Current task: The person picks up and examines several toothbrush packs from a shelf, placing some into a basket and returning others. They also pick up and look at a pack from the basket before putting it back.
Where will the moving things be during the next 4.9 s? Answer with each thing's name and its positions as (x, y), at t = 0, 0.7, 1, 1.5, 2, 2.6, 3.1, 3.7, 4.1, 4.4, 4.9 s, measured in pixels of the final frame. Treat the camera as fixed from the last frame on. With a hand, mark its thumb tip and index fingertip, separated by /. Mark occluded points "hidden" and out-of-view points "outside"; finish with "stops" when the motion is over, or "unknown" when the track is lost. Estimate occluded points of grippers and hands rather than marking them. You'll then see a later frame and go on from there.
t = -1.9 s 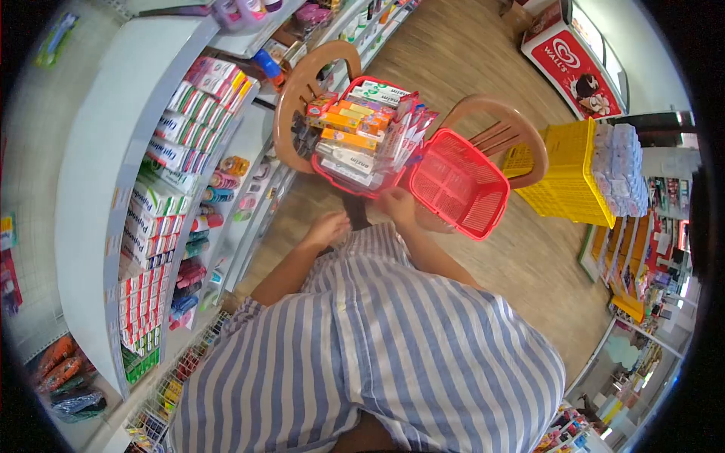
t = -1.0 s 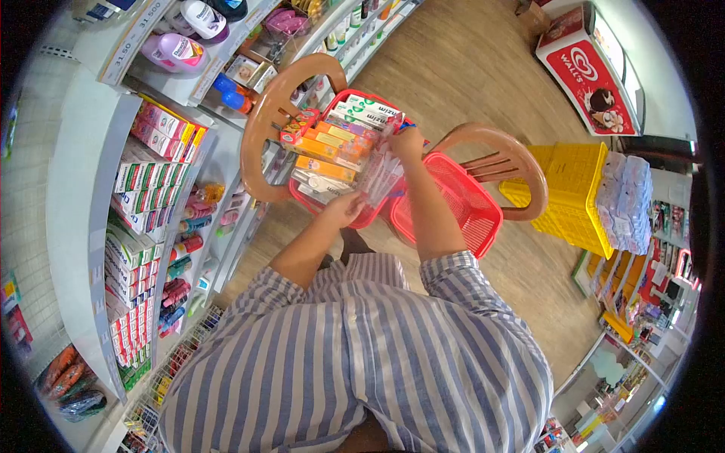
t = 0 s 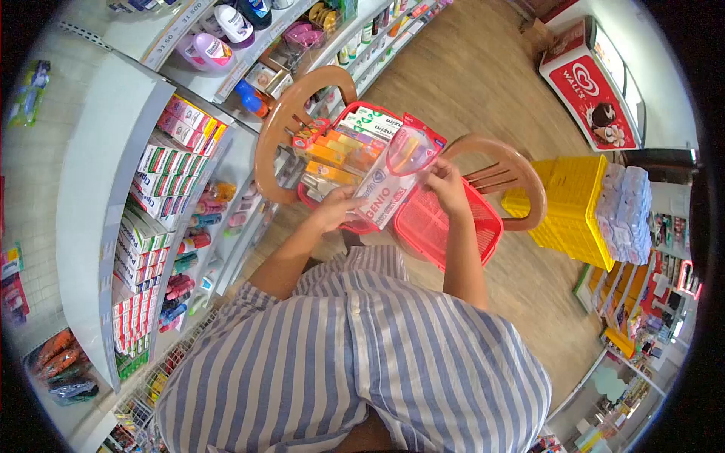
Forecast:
Genio toothbrush pack with yellow and purple brushes: (397, 172) (264, 208) (180, 322) (136, 410) (82, 404) (45, 373) hidden hidden hidden hidden hidden
left hand: (366, 197)/(370, 191) (257, 239)/(261, 226) (180, 334)/(181, 322) (142, 414)/(124, 409) unknown
right hand: (420, 172)/(421, 171) (283, 177)/(286, 167) (178, 300)/(175, 293) (124, 404)/(115, 397) unknown

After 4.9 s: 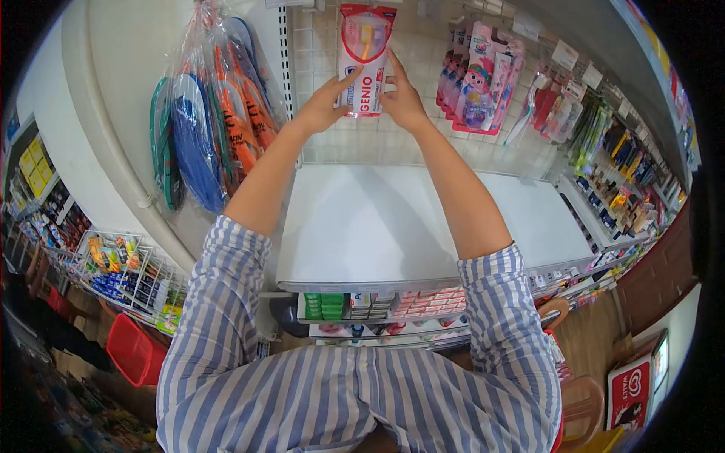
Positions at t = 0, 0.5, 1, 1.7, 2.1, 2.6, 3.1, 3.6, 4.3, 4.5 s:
Genio toothbrush pack with green and blue brushes: hidden hidden hidden hidden (553, 377) (559, 371) (559, 373) (570, 375) (582, 349) (575, 345)
left hand: (350, 107)/(362, 64) (342, 143)/(361, 108) (445, 293)/(453, 256) (508, 412)/(506, 410) (525, 384)/(522, 385) (541, 376)/(541, 378) (538, 377)/(536, 381) (556, 375)/(554, 378) (565, 357)/(567, 340) (562, 350)/(564, 319)
right hand: (380, 93)/(392, 49) (404, 115)/(411, 75) (509, 317)/(510, 291) (510, 422)/(508, 419) (540, 385)/(545, 386) (545, 376)/(544, 380) (551, 374)/(551, 380) (558, 390)/(557, 395) (574, 361)/(579, 347) (563, 356)/(570, 334)

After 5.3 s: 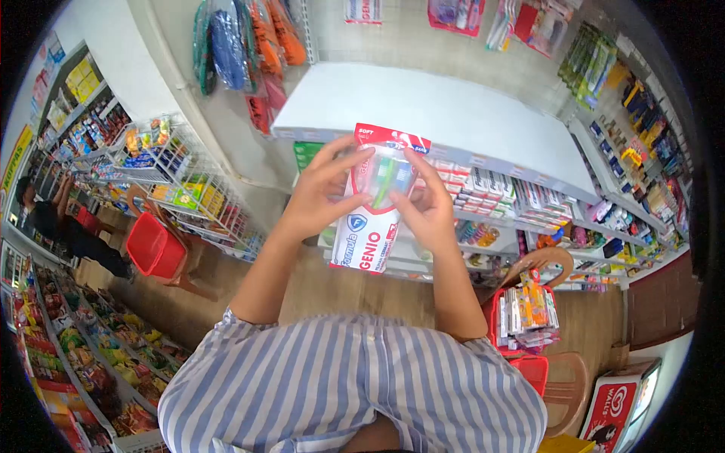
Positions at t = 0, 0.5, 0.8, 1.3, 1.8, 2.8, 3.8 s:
Genio toothbrush pack with green and blue brushes: (378, 199) (345, 92) (352, 35) outside outside outside outside
left hand: (366, 196)/(368, 150) (338, 88)/(329, 30) (345, 23)/outside outside outside outside (348, 139)/(349, 109)
right hand: (394, 193)/(407, 148) (366, 72)/(377, 22) (365, 13)/outside outside outside outside (418, 176)/(423, 151)

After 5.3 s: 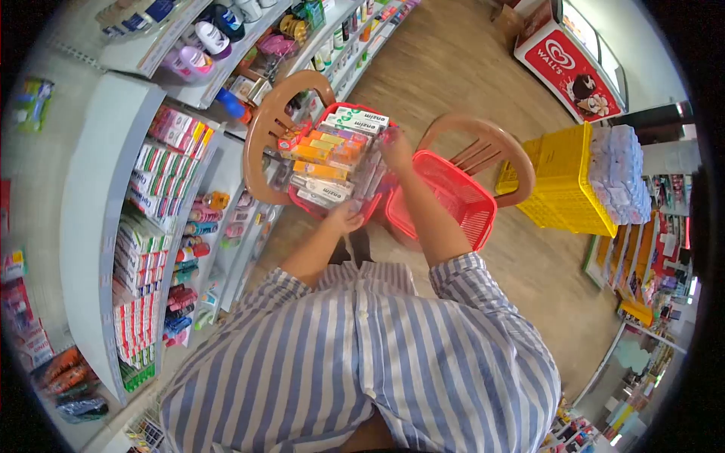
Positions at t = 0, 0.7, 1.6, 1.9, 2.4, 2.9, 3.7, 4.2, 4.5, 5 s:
Genio toothbrush pack with pink and blue brushes: (373, 172) (371, 167) (387, 190) (352, 201) (224, 280) (179, 400) (126, 429) (78, 392) (56, 377) hidden
left hand: (353, 197)/(354, 202) (355, 194)/(359, 200) (366, 222)/(369, 223) (350, 228)/(351, 217) (208, 282)/(174, 266) (171, 412)/(138, 415) (125, 448)/(106, 451) unknown
right hand: (380, 137)/(389, 125) (378, 129)/(383, 110) (401, 166)/(414, 122) (356, 172)/(368, 123) (197, 268)/(184, 238) (158, 406)/(139, 397) (113, 449)/(100, 443) unknown

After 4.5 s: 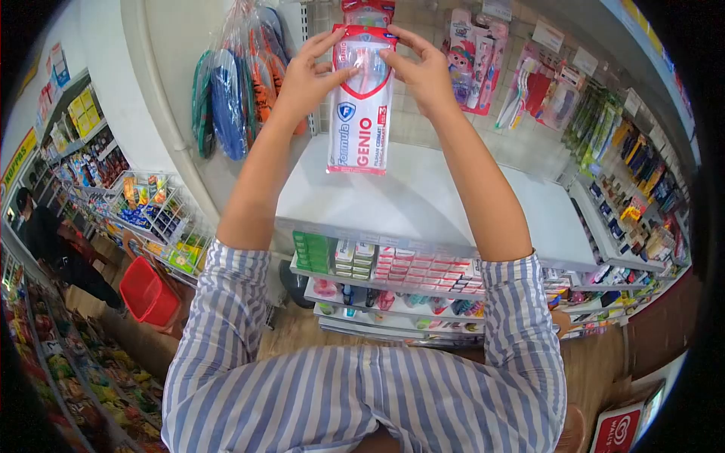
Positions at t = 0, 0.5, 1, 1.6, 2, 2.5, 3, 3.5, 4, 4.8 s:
Genio toothbrush pack with pink and blue brushes: (360, 101) (362, 67) (362, 62) (362, 64) (366, 58) (366, 59) (365, 70) stops
left hand: (353, 67)/(345, 30) (357, 36)/(345, 4) (356, 31)/outside (354, 35)/(344, 3) (357, 40)/(344, 5) (353, 89)/(343, 53) (311, 126)/(299, 102) (374, 334)/(377, 332) (473, 396)/(475, 394) (538, 390)/(529, 392)
right hand: (382, 50)/(388, 28) (381, 20)/(387, 1) (380, 15)/outside (380, 22)/(387, 1) (379, 29)/(392, 3) (373, 85)/(393, 47) (413, 131)/(435, 105) (444, 351)/(438, 347) (475, 406)/(473, 402) (543, 394)/(544, 398)

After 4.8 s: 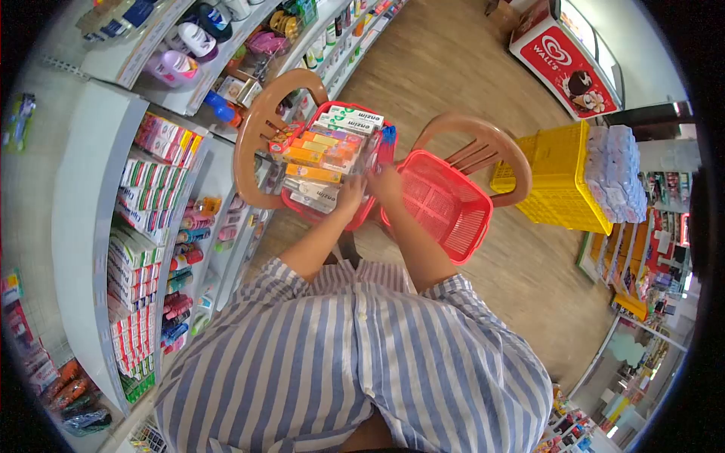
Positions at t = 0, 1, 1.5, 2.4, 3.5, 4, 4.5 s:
Genio toothbrush pack with pink and blue brushes: (367, 164) (373, 176) (264, 210) (156, 409) (92, 432) (70, 414) hidden
left hand: (359, 170)/(359, 174) (369, 164)/(362, 144) (252, 213)/(213, 180) (154, 410)/(127, 408) unknown
right hand: (369, 168)/(380, 164) (382, 174)/(380, 170) (270, 194)/(260, 167) (144, 402)/(118, 394) unknown

